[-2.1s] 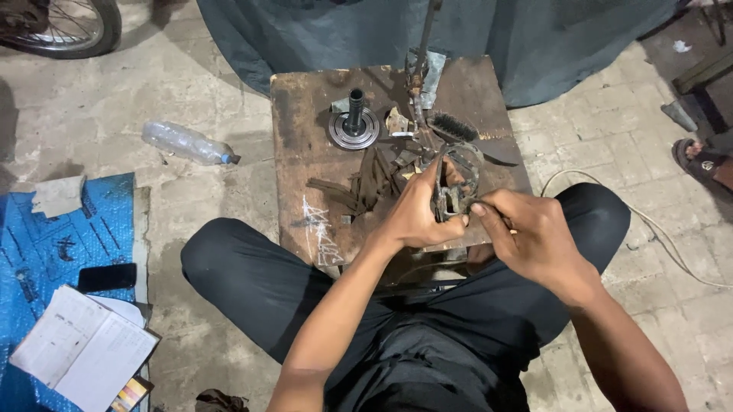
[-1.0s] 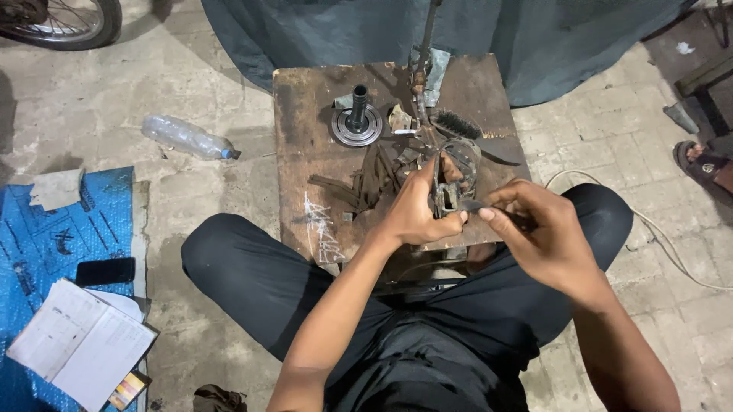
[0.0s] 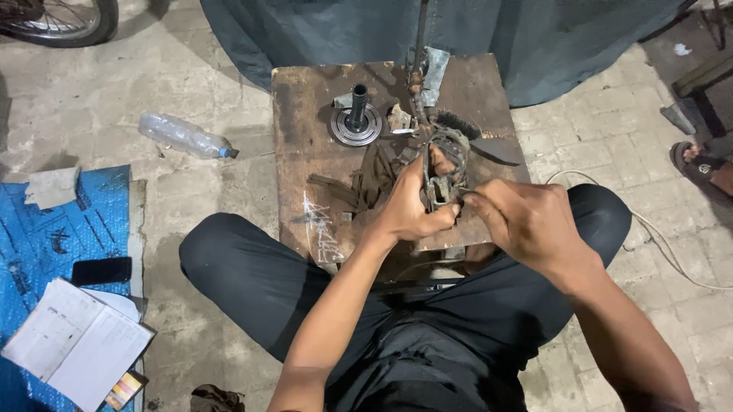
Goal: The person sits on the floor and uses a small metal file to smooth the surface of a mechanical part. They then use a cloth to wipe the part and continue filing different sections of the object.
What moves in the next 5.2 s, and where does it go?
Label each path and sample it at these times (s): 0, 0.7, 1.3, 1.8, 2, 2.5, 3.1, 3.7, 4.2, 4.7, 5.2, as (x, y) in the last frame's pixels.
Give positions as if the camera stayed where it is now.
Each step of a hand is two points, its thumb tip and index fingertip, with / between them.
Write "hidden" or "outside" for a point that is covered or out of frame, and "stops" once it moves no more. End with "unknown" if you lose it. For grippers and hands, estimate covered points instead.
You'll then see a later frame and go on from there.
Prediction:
small flat metal file: (465, 192) (465, 196) (463, 202) (468, 202) (475, 200) (498, 229) (479, 208) (483, 205) stops
left hand: (455, 208)/(446, 175) (458, 211)/(448, 175) (459, 212)/(451, 181) (462, 217)/(456, 183) (469, 217)/(464, 185) (469, 222)/(464, 180) (474, 233)/(468, 173) (473, 228)/(476, 181) (479, 230)/(474, 167) (488, 225)/(466, 163) (491, 223)/(477, 164)
right hand: (472, 193)/(479, 202) (472, 195)/(483, 210) (474, 201)/(482, 212) (478, 204)/(488, 215) (485, 203)/(491, 215) (490, 231)/(491, 232) (486, 221)/(488, 217) (489, 215)/(487, 198) (485, 217)/(482, 208) (492, 204)/(483, 201) (488, 206)/(480, 208)

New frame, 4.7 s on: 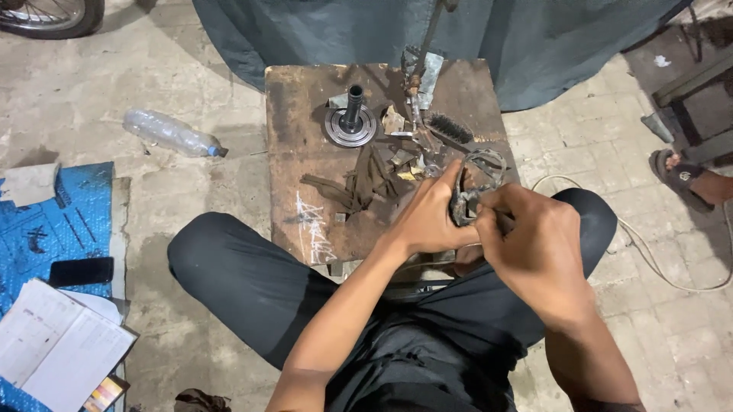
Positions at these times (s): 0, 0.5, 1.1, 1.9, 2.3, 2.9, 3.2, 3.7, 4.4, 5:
small flat metal file: (487, 209) (484, 210) (485, 213) (490, 217) (490, 219) (490, 219) (489, 218) (491, 219) (480, 204) (450, 235)
left hand: (484, 229)/(462, 167) (488, 227)/(473, 168) (482, 223)/(462, 166) (482, 223)/(466, 170) (487, 223)/(469, 180) (487, 219)/(473, 171) (488, 223)/(466, 163) (489, 220)/(470, 167) (474, 213)/(457, 176) (418, 223)/(411, 197)
right hand: (490, 208)/(482, 205) (486, 209)/(478, 211) (488, 204)/(482, 209) (485, 206)/(482, 214) (484, 204)/(477, 212) (487, 202)/(479, 210) (486, 201)/(474, 208) (482, 205)/(477, 215) (464, 195)/(464, 194) (458, 235)/(458, 228)

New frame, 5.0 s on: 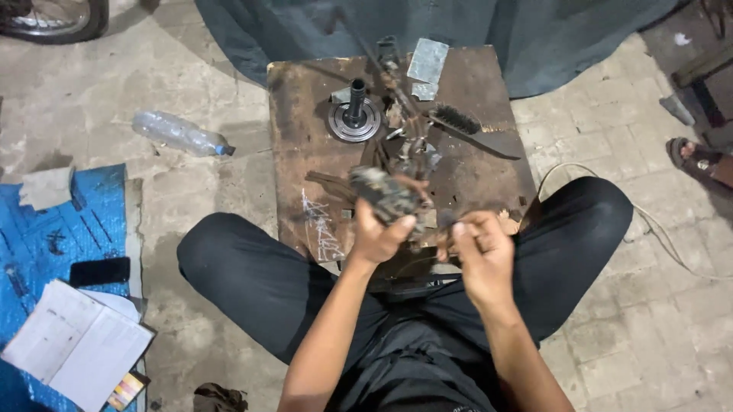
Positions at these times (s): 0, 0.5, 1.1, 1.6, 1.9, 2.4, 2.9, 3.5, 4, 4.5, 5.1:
metal motorcycle footrest bar with pegs and side stand: (410, 112) (378, 139) (379, 147) (377, 145) (380, 149) (383, 155) stops
small flat metal file: (452, 227) (378, 249) (388, 240) (370, 248) (363, 248) (371, 250) (380, 253) (373, 263) (371, 269) (363, 267) (370, 260)
left hand: (417, 217)/(410, 190) (293, 232)/(303, 222) (311, 244)/(322, 234) (304, 234)/(344, 221) (325, 260)/(339, 273) (349, 264)/(362, 289) (354, 275)/(346, 318) (375, 275)/(357, 264) (363, 275)/(353, 248) (351, 270)/(352, 248) (368, 275)/(361, 253)
right hand: (461, 226)/(460, 220) (387, 256)/(382, 251) (399, 242)/(388, 263) (381, 245)/(374, 253) (369, 255)/(369, 269) (378, 253)/(383, 277) (389, 252)/(395, 277) (383, 262)/(389, 285) (373, 270)/(371, 279) (376, 261)/(385, 286) (380, 263)/(385, 276)

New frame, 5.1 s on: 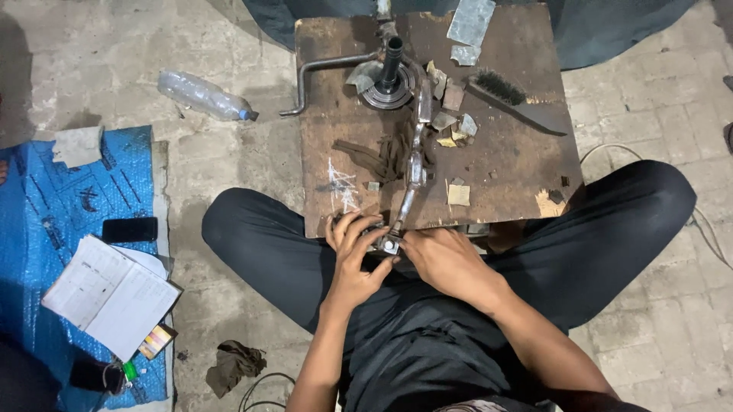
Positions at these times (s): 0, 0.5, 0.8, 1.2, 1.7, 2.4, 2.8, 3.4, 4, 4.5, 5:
metal motorcycle footrest bar with pegs and side stand: (419, 132) (423, 126) (425, 124) (423, 125) (424, 124) (429, 103) (423, 88) (424, 82) (425, 72) (423, 80) (419, 77)
small flat metal file: (400, 238) (411, 230) (416, 231) (412, 232) (423, 231) (430, 207) (432, 195) (432, 196) (414, 228) (418, 237) (433, 227)
left hand: (397, 253)/(391, 231) (407, 245)/(408, 220) (408, 243)/(414, 223) (408, 241)/(412, 231) (407, 238)/(410, 227) (416, 222)/(422, 201) (415, 209)/(418, 189) (415, 198)/(415, 178) (417, 188)/(417, 168) (417, 194)/(416, 172) (410, 189)/(419, 164)
right hand: (410, 241)/(414, 255) (420, 234)/(431, 245) (422, 236)/(431, 244) (420, 235)/(419, 236) (421, 230)/(421, 241) (425, 207)/(426, 215) (424, 194)/(426, 206) (430, 196)/(434, 212) (424, 219)/(434, 221) (421, 223)/(438, 228) (414, 239)/(446, 229)

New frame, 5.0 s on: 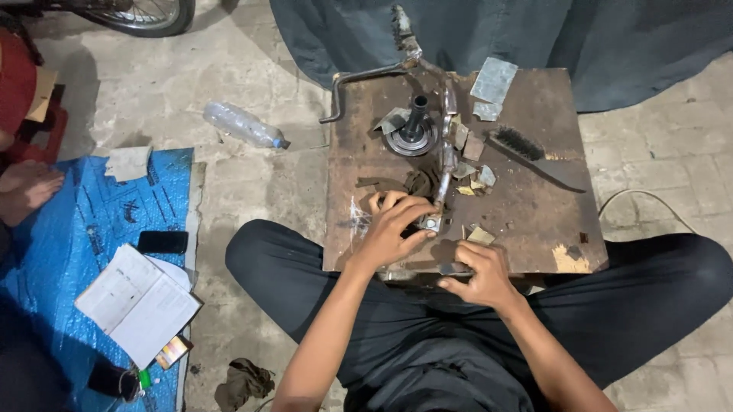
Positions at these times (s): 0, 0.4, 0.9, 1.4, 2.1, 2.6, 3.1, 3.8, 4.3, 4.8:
small flat metal file: (454, 269) (456, 273) (454, 270) (451, 224) (449, 215) (444, 211) stops
right hand: (433, 280)/(466, 272) (444, 280)/(469, 277) (447, 274)/(465, 275) (464, 231)/(467, 256) (454, 218)/(462, 224) (456, 215)/(457, 221) (456, 217)/(455, 225) (452, 216)/(451, 217) (456, 220)/(454, 222) (455, 216)/(454, 215)

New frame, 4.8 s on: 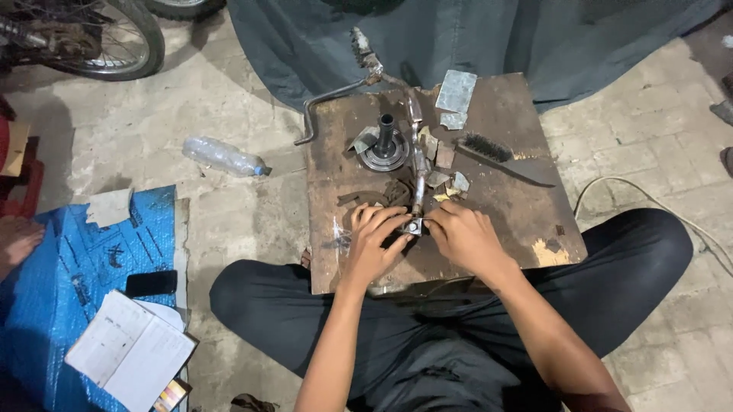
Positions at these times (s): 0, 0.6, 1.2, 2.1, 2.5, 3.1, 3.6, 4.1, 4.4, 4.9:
small flat metal file: (424, 217) (431, 222) (434, 224) (432, 221) (427, 219) (429, 225) (425, 220) (427, 230) (418, 234) (421, 230)
right hand: (433, 224)/(432, 223) (429, 228)/(428, 223) (433, 229)/(432, 228) (433, 227)/(433, 227) (435, 227)/(435, 226) (435, 232)/(436, 231) (433, 227)/(436, 225) (426, 237)/(426, 234) (426, 241)/(424, 233) (429, 231)/(423, 236)

